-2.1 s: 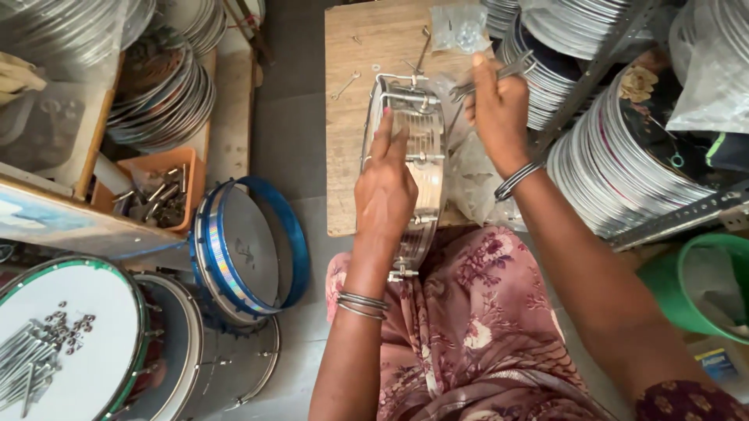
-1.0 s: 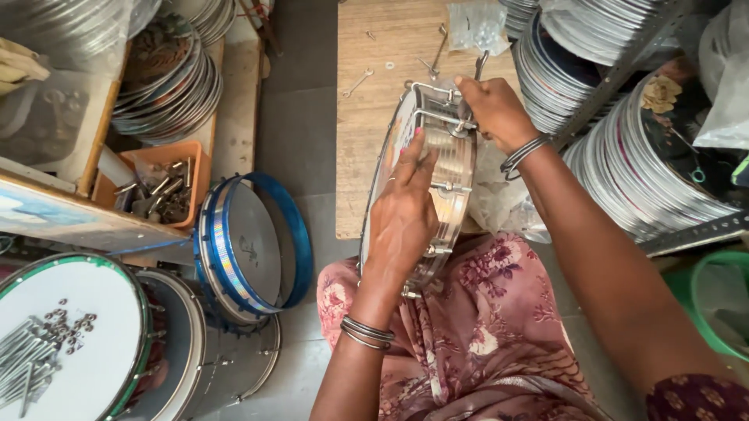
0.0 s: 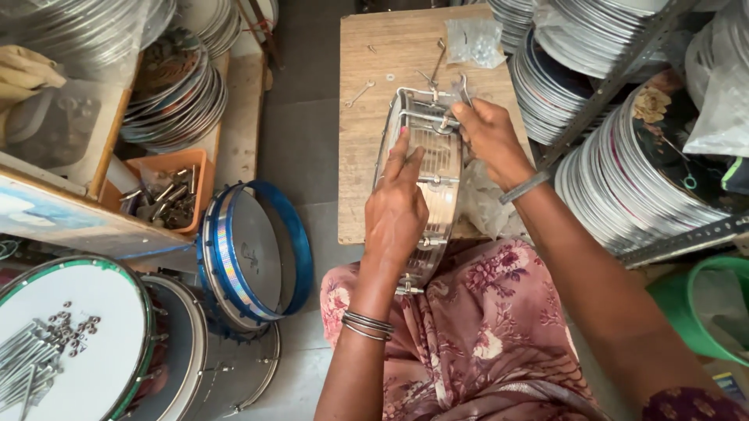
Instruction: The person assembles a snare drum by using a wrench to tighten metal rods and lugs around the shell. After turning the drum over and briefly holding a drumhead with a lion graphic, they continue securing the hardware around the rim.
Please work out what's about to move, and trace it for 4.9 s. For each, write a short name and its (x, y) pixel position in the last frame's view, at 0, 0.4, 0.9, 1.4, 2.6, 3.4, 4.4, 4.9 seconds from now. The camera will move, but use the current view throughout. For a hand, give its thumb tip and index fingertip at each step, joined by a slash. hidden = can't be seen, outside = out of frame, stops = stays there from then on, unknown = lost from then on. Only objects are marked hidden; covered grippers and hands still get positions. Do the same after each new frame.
chrome snare drum: (424, 189) (421, 190) (421, 188) (420, 186) (417, 189) (416, 186) (422, 205) (423, 206)
steel open-ended wrench: (467, 103) (468, 110) (471, 116) (467, 114) (465, 115) (458, 178) (467, 211) (468, 107)
left hand: (405, 184)/(419, 145) (405, 187)/(419, 148) (405, 186)/(419, 148) (404, 185)/(416, 146) (403, 190)/(416, 151) (402, 184)/(412, 143) (418, 147)/(374, 116) (405, 145)/(395, 140)
right hand: (454, 111)/(450, 119) (451, 117)/(450, 124) (449, 123)/(449, 123) (445, 122)/(446, 118) (447, 117)/(449, 126) (438, 182)/(440, 169) (447, 213)/(443, 200) (447, 113)/(446, 105)

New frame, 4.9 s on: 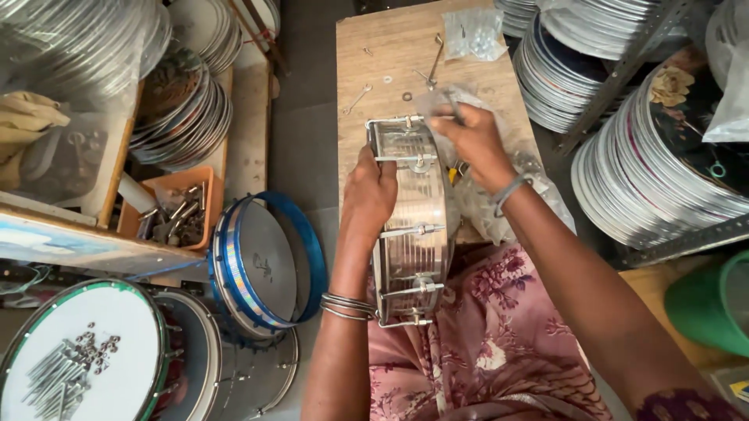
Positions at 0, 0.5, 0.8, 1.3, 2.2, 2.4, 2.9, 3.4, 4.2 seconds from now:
chrome snare drum: (412, 220) (410, 219) (412, 221) (415, 199) (392, 182) (395, 187) (397, 198) (394, 200) (398, 204)
steel open-ended wrench: (455, 112) (434, 106) (434, 108) (440, 85) (437, 179) (439, 192) (447, 122) (424, 127) (425, 132)
left hand: (389, 159)/(380, 153) (391, 162)/(383, 150) (392, 161)/(384, 144) (389, 168)/(372, 129) (341, 185)/(306, 151) (381, 131)/(348, 100) (379, 154)/(354, 120) (380, 164)/(351, 129) (382, 159)/(360, 132)
right hand: (433, 121)/(433, 112) (417, 118)/(416, 119) (419, 121)/(418, 128) (422, 100)/(419, 103) (420, 185)/(414, 172) (422, 197)/(413, 183) (421, 137)/(420, 123) (406, 137)/(406, 134) (407, 142)/(406, 141)

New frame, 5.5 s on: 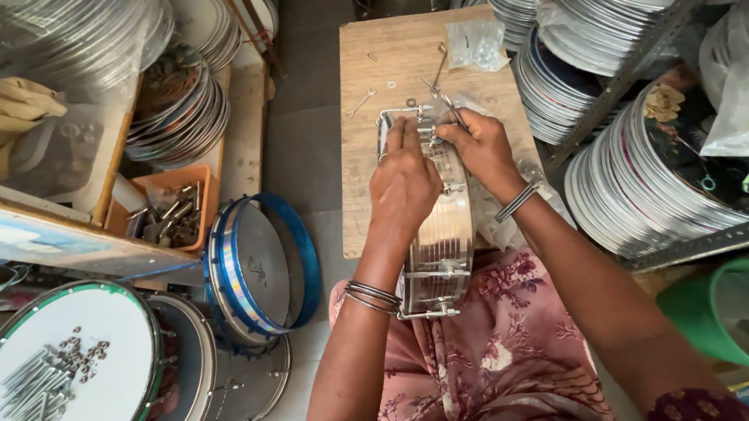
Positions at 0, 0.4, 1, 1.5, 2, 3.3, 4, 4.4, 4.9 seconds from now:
chrome snare drum: (431, 213) (433, 213) (441, 211) (445, 214) (437, 226) (408, 176) (408, 177) (409, 193) (414, 192)
steel open-ended wrench: (458, 118) (477, 111) (452, 100) (480, 107) (481, 117) (417, 126) (445, 171) (446, 116) (455, 119)
left hand: (421, 159)/(408, 122) (425, 166)/(415, 124) (430, 168)/(425, 125) (445, 159)/(434, 117) (427, 173)/(410, 157) (404, 217)/(380, 185) (392, 120)/(383, 96) (393, 148)/(384, 123) (399, 153)/(376, 140)
right hand: (440, 129)/(440, 129) (457, 117)/(453, 125) (439, 113)/(440, 118) (465, 120)/(464, 122) (463, 130)/(461, 121) (409, 133)/(418, 123) (429, 166)/(426, 155) (428, 130)/(424, 120) (436, 129)/(435, 134)

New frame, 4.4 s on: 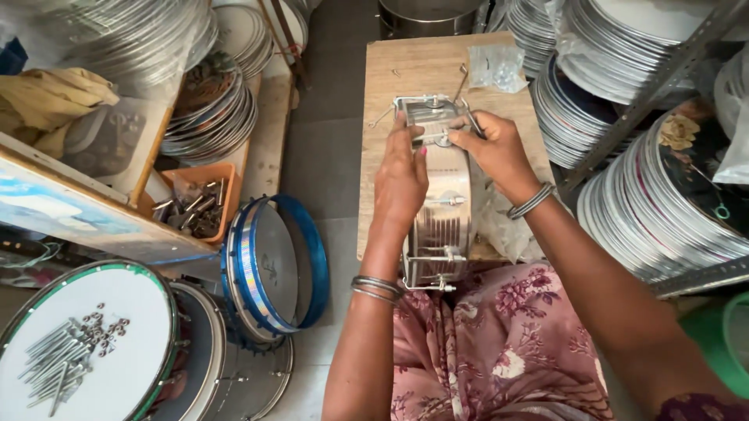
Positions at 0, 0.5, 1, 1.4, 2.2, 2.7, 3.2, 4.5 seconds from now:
steel open-ended wrench: (473, 123) (481, 127) (481, 136) (482, 134) (471, 166) (478, 121) (479, 113) (481, 103)
left hand: (421, 149)/(414, 125) (427, 154)/(406, 141) (426, 154)/(406, 139) (425, 156)/(406, 141) (429, 116)/(413, 89) (425, 137)/(422, 109) (424, 135)/(421, 105) (433, 137)/(433, 104)
right hand: (454, 135)/(452, 126) (462, 135)/(460, 140) (462, 142)/(460, 141) (463, 145)/(458, 141) (454, 171)/(453, 169) (455, 132)/(455, 124) (459, 121)/(460, 126) (467, 114)/(465, 118)

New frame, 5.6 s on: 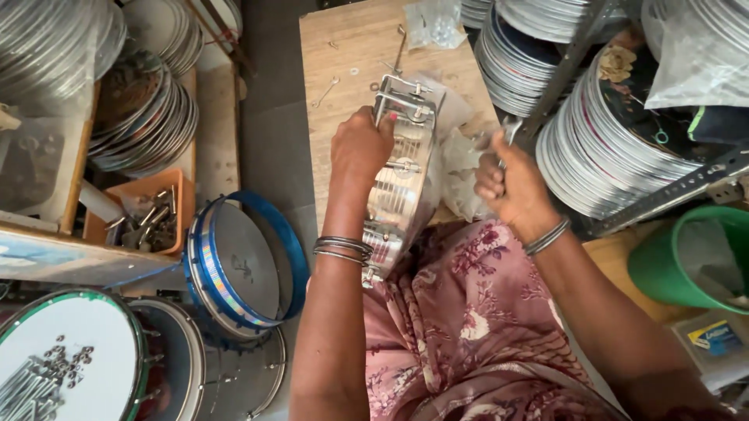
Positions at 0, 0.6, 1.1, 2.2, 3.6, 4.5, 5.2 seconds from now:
chrome snare drum: (398, 181) (410, 203) (446, 169) (419, 153) (372, 172) (375, 162) (379, 167)
steel open-ended wrench: (506, 146) hidden hidden hidden (418, 152) (407, 122) (408, 111)
left hand: (391, 117)/(376, 123) (417, 151)/(407, 143) (462, 213)/(461, 181) (397, 209)/(375, 183) (353, 118)/(355, 92) (367, 112)/(360, 82) (370, 120)/(365, 90)
right hand: (500, 129)/(485, 151) (442, 236)/(430, 243) (451, 193)/(438, 182) (463, 112)/(457, 93) (410, 160)/(404, 142) (403, 132)/(403, 126) (394, 81)/(397, 78)

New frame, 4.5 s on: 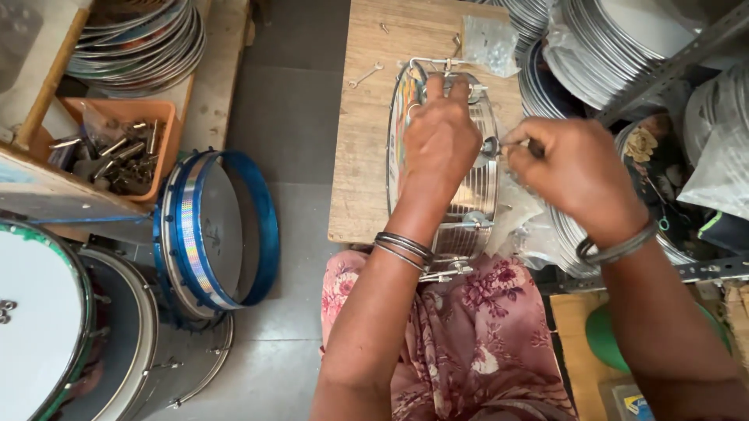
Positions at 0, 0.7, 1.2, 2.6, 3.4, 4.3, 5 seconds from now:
chrome snare drum: (445, 173) (450, 180) (448, 178) (468, 214) (472, 188) stops
steel open-ended wrench: (518, 145) (512, 132) (553, 128) hidden (552, 178) hidden (563, 191)
left hand: (457, 118)/(460, 82) (460, 127)/(466, 93) (456, 121)/(463, 85) (450, 161)/(463, 129) (467, 130)/(482, 96) (483, 139)/(494, 96) (495, 146)/(512, 109)
right hand: (513, 155)/(509, 148) (513, 95)/(514, 93) (610, 75)/(579, 107) (478, 100)/(480, 108) (567, 158)/(563, 160) (555, 103)/(554, 106) (578, 176)/(585, 175)

